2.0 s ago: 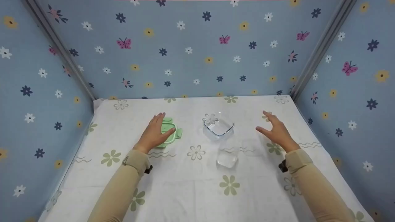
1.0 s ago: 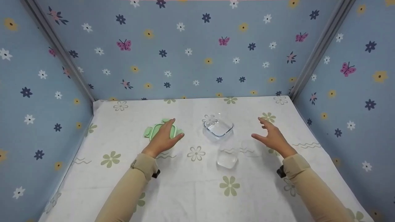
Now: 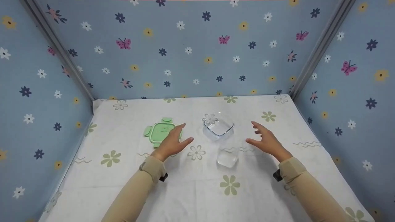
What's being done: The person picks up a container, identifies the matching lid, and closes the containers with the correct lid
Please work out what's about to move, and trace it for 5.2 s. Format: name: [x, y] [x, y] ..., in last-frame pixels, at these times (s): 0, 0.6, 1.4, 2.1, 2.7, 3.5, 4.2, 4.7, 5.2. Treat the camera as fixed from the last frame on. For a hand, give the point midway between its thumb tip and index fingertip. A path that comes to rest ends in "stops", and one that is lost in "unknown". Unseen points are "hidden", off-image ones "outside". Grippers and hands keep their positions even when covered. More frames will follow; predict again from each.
right hand: [244, 128] [241, 130] [237, 134] [235, 140] [233, 143] [232, 147] [232, 149] [231, 148] [225, 147]

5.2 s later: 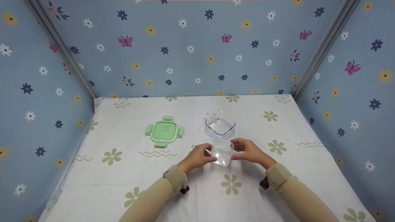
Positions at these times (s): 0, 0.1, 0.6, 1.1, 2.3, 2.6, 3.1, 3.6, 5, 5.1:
small clear plastic container: [222, 154] [221, 154] [215, 153] [211, 155] stops
left hand: [211, 152] [210, 152] [205, 153] [201, 156] [199, 150] [201, 151] stops
right hand: [226, 146] [225, 146] [219, 147] [215, 147] [218, 144] [224, 142] [234, 139] [242, 136] [252, 139] [252, 139]

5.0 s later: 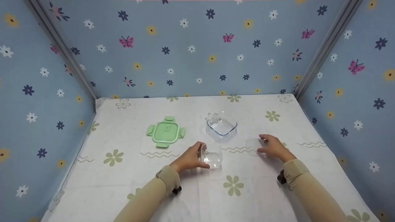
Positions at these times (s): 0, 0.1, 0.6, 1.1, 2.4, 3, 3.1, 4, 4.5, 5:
translucent white square lid: [254, 147] [254, 147] [254, 147] [255, 147] [255, 148] [253, 148] [253, 148] [248, 146] [243, 145] [238, 144]
left hand: [204, 154] [204, 154] [204, 154] [204, 154] [204, 154] [204, 154] [204, 154] [202, 151] [201, 146] [203, 140]
right hand: [254, 140] [254, 140] [254, 140] [254, 140] [254, 139] [254, 141] [254, 141] [249, 141] [245, 140] [241, 139]

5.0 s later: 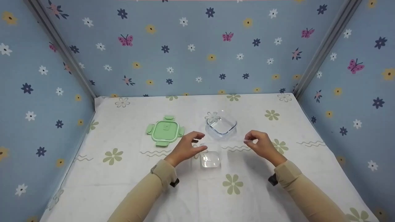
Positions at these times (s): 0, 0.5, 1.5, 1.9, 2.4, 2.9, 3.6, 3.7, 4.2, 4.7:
translucent white square lid: [237, 143] [232, 143] [222, 141] [219, 140] [216, 140] [214, 140] [214, 142] [213, 143] [212, 147] [212, 150]
left hand: [202, 139] [206, 137] [211, 135] [209, 134] [203, 132] [201, 133] [201, 135] [201, 135] [200, 139] [199, 142]
right hand: [240, 138] [237, 139] [227, 142] [223, 143] [220, 143] [222, 135] [218, 136] [218, 137] [217, 140] [216, 143]

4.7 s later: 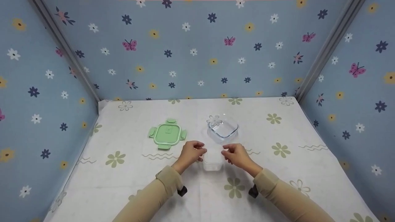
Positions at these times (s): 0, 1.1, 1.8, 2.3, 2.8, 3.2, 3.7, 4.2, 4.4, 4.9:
left hand: [201, 145] [200, 147] [206, 148] [207, 150] [208, 150] [206, 150] [202, 149] stops
right hand: [218, 147] [217, 148] [212, 149] [210, 150] [210, 150] [212, 150] [215, 149] stops

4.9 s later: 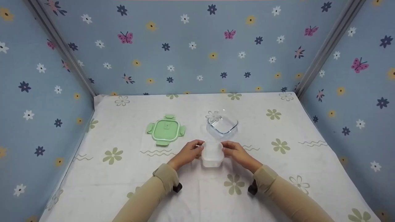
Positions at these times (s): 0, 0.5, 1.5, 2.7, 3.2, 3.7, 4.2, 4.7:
small clear plastic container: [212, 158] [212, 158] [212, 157] [215, 155] [222, 151] [231, 147] [237, 145] [243, 143]
translucent white square lid: [212, 151] [212, 151] [212, 151] [216, 149] [223, 143] [232, 139] [238, 137] [244, 135]
left hand: [200, 142] [200, 142] [201, 147] [204, 145] [212, 141] [219, 141] [225, 139] [230, 137]
right hand: [216, 144] [216, 145] [213, 149] [215, 146] [222, 141] [231, 137] [237, 135] [243, 132]

